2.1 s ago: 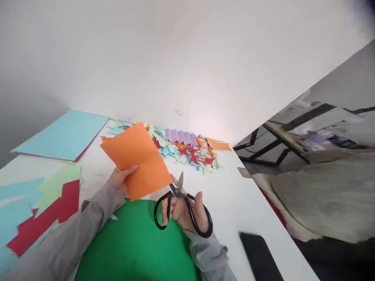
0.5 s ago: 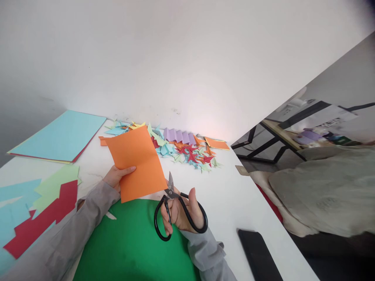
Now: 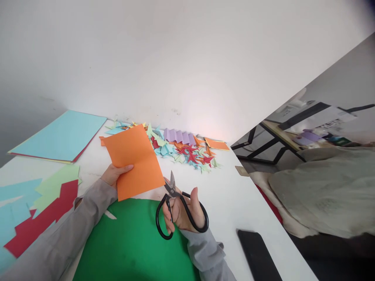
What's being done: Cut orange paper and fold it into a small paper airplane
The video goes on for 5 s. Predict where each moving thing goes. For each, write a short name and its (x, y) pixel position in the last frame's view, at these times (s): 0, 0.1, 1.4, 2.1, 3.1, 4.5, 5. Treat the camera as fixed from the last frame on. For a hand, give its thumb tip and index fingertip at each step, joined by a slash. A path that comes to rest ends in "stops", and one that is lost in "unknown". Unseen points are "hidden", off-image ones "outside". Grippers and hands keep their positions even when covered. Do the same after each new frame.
orange paper sheet: (135, 162) (135, 162) (138, 167) (139, 167) (144, 173) (146, 180) (146, 184)
left hand: (135, 166)/(133, 157) (134, 166)/(132, 156) (137, 169)/(136, 161) (138, 169)/(137, 162) (143, 173)/(142, 166) (142, 172)/(141, 165) (143, 175)/(144, 168)

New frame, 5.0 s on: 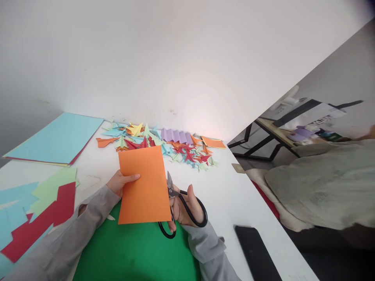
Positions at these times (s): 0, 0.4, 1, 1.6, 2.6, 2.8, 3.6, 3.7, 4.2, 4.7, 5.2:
orange paper sheet: (144, 184) (144, 183) (147, 195) (146, 192) (145, 200) (146, 204) (147, 202) (145, 204) (145, 206) (144, 210) (145, 214)

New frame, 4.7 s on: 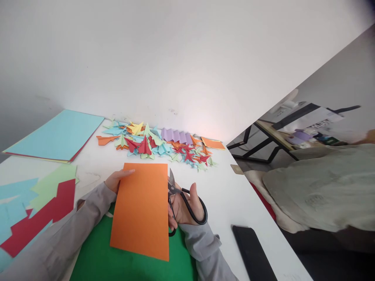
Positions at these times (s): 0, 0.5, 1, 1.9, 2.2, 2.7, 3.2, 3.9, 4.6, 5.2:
black-handled scissors: (183, 201) (184, 201) (184, 200) (183, 198) (184, 197) (187, 193) (201, 191) (211, 186) (217, 193) (217, 193)
orange paper sheet: (143, 208) (144, 212) (146, 208) (145, 213) (145, 212) (143, 213) (147, 206) (148, 201) (148, 203) (160, 193)
orange paper sheet: hidden hidden hidden hidden hidden hidden hidden hidden (144, 199) (112, 187)
left hand: (136, 172)/(141, 171) (137, 175)/(144, 172) (142, 175)/(144, 172) (144, 180)/(146, 176) (144, 179)/(147, 175) (143, 180)/(147, 177) (142, 176)/(144, 172) (139, 178)/(140, 171) (136, 176)/(135, 177) unknown
right hand: (192, 180)/(163, 175) (192, 181)/(162, 179) (193, 182)/(162, 177) (192, 183)/(164, 174) (195, 182)/(166, 173) (205, 180)/(172, 171) (193, 182)/(199, 177) (212, 190)/(216, 185) (170, 183)/(164, 185) (179, 180)/(175, 186)

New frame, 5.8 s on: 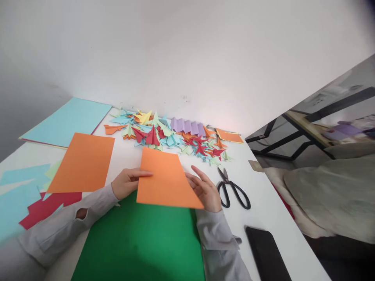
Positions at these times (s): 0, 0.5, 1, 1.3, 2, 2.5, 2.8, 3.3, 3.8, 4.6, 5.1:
left hand: (149, 182)/(155, 176) (140, 184)/(146, 182) (143, 179)/(143, 175) (141, 178)/(142, 172) (158, 190)/(164, 179) (161, 191)/(167, 181) (160, 191)/(167, 181) (159, 193)/(166, 182) (159, 190)/(165, 182) (160, 190)/(165, 183) (164, 202)/(165, 185)
right hand: (193, 177)/(190, 168) (177, 189)/(173, 187) (177, 182)/(179, 186) (176, 180)/(179, 174) (177, 183)/(179, 176) (176, 183)/(179, 178) (176, 183)/(179, 178) (175, 182)/(178, 178) (176, 181)/(178, 177) (176, 180)/(176, 175) (173, 179)/(174, 175)

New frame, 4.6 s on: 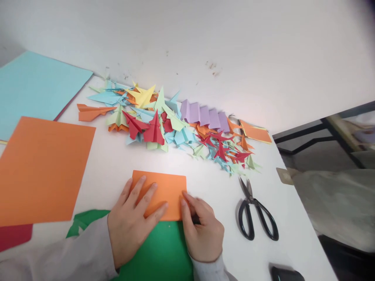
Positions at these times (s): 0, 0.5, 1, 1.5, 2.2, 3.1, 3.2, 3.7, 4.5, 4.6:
orange paper sheet: (159, 195) (159, 196) (158, 195) (157, 195) (154, 198) (153, 195) (154, 191) (154, 199) (154, 202) (154, 202)
left hand: (158, 217)/(167, 205) (163, 234)/(166, 205) (164, 239)/(165, 205) (159, 268)/(164, 205) (154, 275)/(174, 225) unknown
right hand: (184, 202)/(184, 194) (180, 202)/(181, 194) (167, 210)/(164, 200) (160, 220)/(163, 199) (164, 204)/(163, 202) (164, 194)/(169, 199) (164, 194)/(169, 198) (164, 194)/(169, 197) (166, 210)/(168, 187) (167, 210)/(168, 187)

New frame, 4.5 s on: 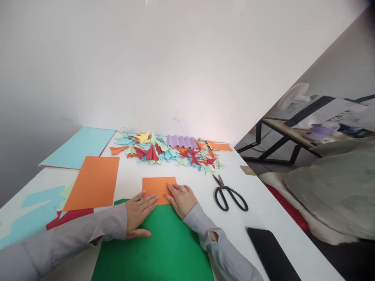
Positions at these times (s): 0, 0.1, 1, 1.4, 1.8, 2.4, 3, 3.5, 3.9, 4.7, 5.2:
orange paper sheet: (159, 190) (159, 190) (160, 188) (158, 181) (154, 177) (162, 181) (168, 179) (161, 181) (153, 178) (155, 180) (164, 176)
left hand: (150, 236)/(159, 204) (143, 236)/(153, 205) (148, 199)/(151, 198) (157, 190)/(157, 190) (153, 187)/(156, 185) (157, 190)/(160, 188) (151, 185)/(157, 179) (159, 193)/(161, 193) (154, 189)/(157, 189) (158, 192)/(162, 191) (149, 184)/(154, 182)
right hand: (168, 195)/(168, 184) (168, 195)/(167, 184) (162, 202)/(161, 193) (158, 189)/(155, 188) (171, 186)/(166, 184) (163, 189)/(159, 188) (171, 185)/(167, 184) (163, 192)/(160, 190) (173, 187)/(170, 185) (166, 189)/(162, 189) (177, 183)/(172, 182)

